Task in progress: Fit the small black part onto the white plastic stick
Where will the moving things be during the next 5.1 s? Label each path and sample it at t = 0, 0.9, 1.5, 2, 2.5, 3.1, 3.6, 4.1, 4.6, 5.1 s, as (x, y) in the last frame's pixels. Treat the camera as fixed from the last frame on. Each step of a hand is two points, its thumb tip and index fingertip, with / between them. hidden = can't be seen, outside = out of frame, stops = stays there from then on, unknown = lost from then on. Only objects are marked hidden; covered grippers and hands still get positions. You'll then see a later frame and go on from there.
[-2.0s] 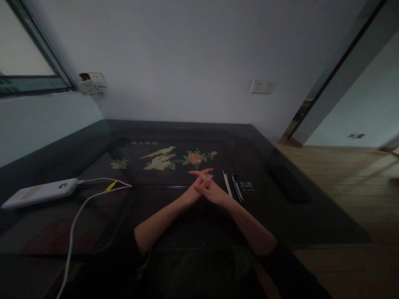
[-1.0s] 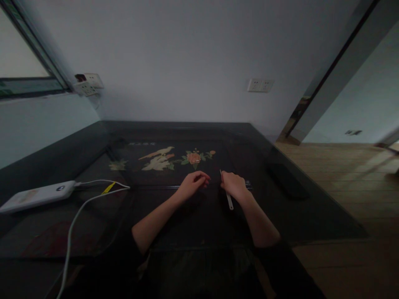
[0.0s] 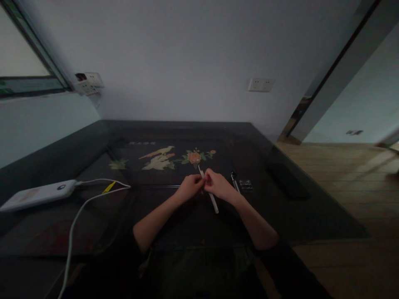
white plastic stick: (209, 191) (184, 187) (176, 189) (171, 190) (169, 193) stops
silver and black razor handle: (237, 186) (236, 189) (236, 190) (203, 193) (187, 190) stops
small black razor cartridge: (234, 174) (231, 174) (227, 175) (195, 176) (184, 172) (183, 170) (187, 167) (189, 174) stops
clear plastic cartridge case: (246, 184) (246, 184) (246, 184) (246, 184) (246, 184) (246, 184) (246, 184) (246, 182) (201, 183) (195, 184)
left hand: (206, 179)/(206, 187) (190, 172)/(184, 182) unknown
right hand: (206, 186)/(206, 182) (231, 175)/(235, 177) (229, 181)/(232, 180) (197, 183)/(199, 184) (185, 178)/(187, 178) (186, 182)/(181, 175) (242, 174)/(238, 170) (244, 188)/(242, 180) (199, 192)/(201, 181) (192, 192)/(192, 181)

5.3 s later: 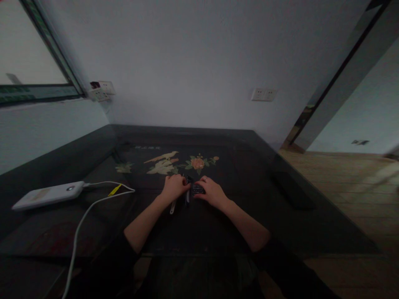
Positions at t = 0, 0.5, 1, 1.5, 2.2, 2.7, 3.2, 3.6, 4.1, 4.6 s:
left hand: (190, 184)/(185, 187) (190, 184)/(184, 187) (193, 179)/(188, 184) (210, 227)/(206, 228) (210, 224)/(207, 227) (209, 222)/(206, 225) (208, 222)/(206, 225) (209, 220)/(207, 223) stops
right hand: (194, 197)/(195, 186) (194, 197)/(195, 185) (198, 196)/(196, 184) (208, 203)/(215, 209) stops

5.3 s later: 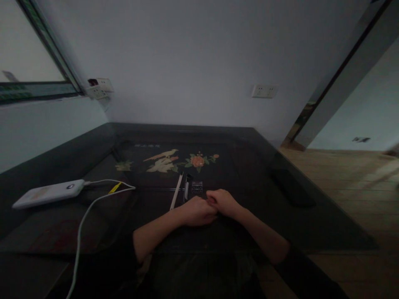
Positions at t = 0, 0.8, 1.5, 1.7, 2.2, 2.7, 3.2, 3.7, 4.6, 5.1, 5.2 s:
white plastic stick: (176, 192) (176, 192) (176, 192) (176, 192) (176, 192) (176, 192) (177, 194) (181, 194) (182, 195) (182, 205) (182, 205)
silver and black razor handle: (186, 189) (186, 189) (186, 189) (186, 189) (186, 189) (186, 189) (186, 189) (186, 189) (193, 193) (196, 196) (197, 195)
small black razor cartridge: (189, 177) (189, 177) (189, 177) (189, 177) (189, 177) (189, 177) (189, 177) (189, 177) (189, 177) (199, 181) (201, 181)
clear plastic cartridge case: (197, 186) (197, 186) (197, 186) (197, 186) (197, 186) (197, 186) (197, 186) (197, 186) (197, 186) (206, 190) (207, 189)
left hand: (213, 219)/(208, 219) (213, 218)/(208, 219) (213, 219)/(209, 220) (214, 219)/(209, 220) (213, 219)/(206, 219) (191, 174)/(187, 180) (183, 181)/(177, 185) (185, 184)/(179, 188) (187, 184)/(182, 188) (199, 189)/(192, 191) (200, 189)/(193, 192)
right hand: (209, 201)/(213, 204) (209, 201)/(214, 204) (209, 202)/(214, 204) (209, 201)/(214, 204) (208, 202)/(213, 205) (208, 202)/(213, 204) (194, 191)/(197, 190) (182, 198)/(183, 196) (190, 196)/(193, 194) (204, 198)/(207, 186) (205, 198)/(207, 187)

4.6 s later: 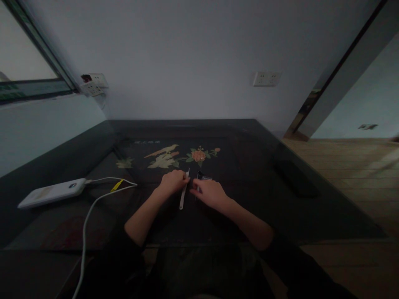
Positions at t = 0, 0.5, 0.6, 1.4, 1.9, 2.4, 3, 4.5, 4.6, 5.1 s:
white plastic stick: (185, 190) (183, 201) stops
silver and black razor handle: (195, 188) (198, 190) (199, 189) (201, 176) (202, 171) (202, 169) (198, 168) (199, 164) stops
small black razor cartridge: (200, 174) (201, 175) (203, 175) (207, 159) (201, 153) (210, 160) stops
left hand: (189, 178)/(184, 183) (202, 183)/(195, 186) (202, 184)/(196, 186) (207, 171)/(204, 173) (205, 170)/(201, 166) (206, 174)/(202, 169) (200, 171)/(199, 164) (198, 170)/(202, 158) stops
right hand: (192, 190)/(195, 189) (207, 192)/(209, 180) (208, 192)/(210, 181) (207, 186)/(210, 177) (204, 167)/(202, 166) (207, 164)/(209, 163) (210, 160)/(208, 159) stops

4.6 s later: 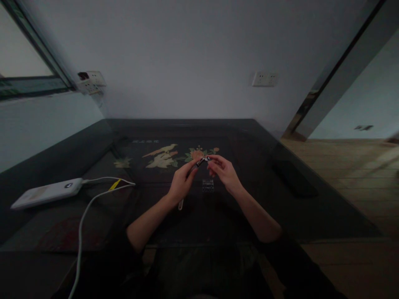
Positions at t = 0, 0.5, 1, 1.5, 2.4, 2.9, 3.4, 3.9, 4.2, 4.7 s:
silver and black razor handle: (198, 164) (198, 164) (198, 164) (197, 163) (196, 182) (197, 189) stops
left hand: (197, 169)/(201, 158) (196, 169)/(202, 158) (196, 169)/(202, 158) (196, 167)/(200, 156) (199, 176)/(197, 177) (199, 182)/(200, 179) (198, 183)/(199, 180) (198, 183)/(200, 180) (199, 183)/(200, 181) (198, 170)/(198, 162)
right hand: (208, 163)/(207, 158) (208, 163)/(206, 158) (208, 161)/(207, 158) (211, 159)/(209, 157) (210, 159)/(210, 156) (210, 160)/(209, 157) (209, 160)/(208, 157) (209, 160)/(208, 157) (209, 160)/(207, 158) (207, 161)/(200, 167)

